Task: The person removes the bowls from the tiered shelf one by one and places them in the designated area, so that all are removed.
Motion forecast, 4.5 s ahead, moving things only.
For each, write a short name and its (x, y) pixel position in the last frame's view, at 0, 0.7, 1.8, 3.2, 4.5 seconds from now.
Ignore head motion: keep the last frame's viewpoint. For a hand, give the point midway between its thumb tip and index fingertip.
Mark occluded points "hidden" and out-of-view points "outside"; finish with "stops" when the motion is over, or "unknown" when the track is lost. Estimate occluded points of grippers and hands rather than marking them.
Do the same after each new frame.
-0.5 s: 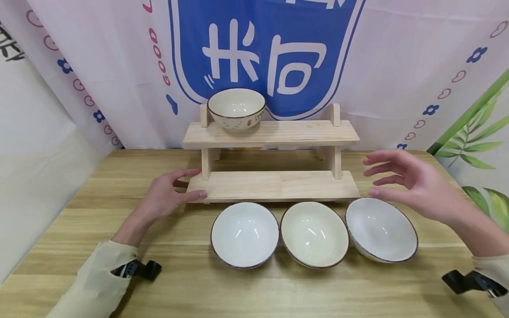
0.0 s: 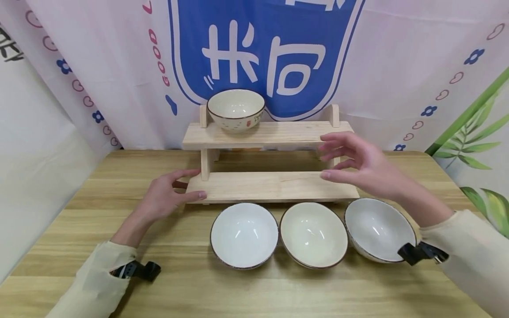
cream patterned bowl with brown rim: (235, 110) (235, 110) (236, 110) (235, 109) (259, 115)
right hand: (314, 157) (272, 128) (241, 108) (236, 104) (259, 111)

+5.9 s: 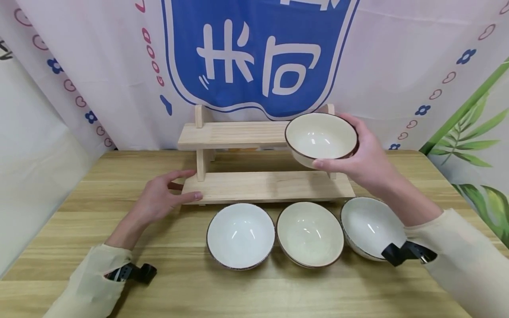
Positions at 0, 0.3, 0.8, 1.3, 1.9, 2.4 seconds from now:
cream patterned bowl with brown rim: (321, 140) (338, 144) (375, 155) (412, 173) (427, 199) (427, 210)
right hand: (318, 137) (335, 142) (375, 155) (411, 176) (427, 201) (428, 209)

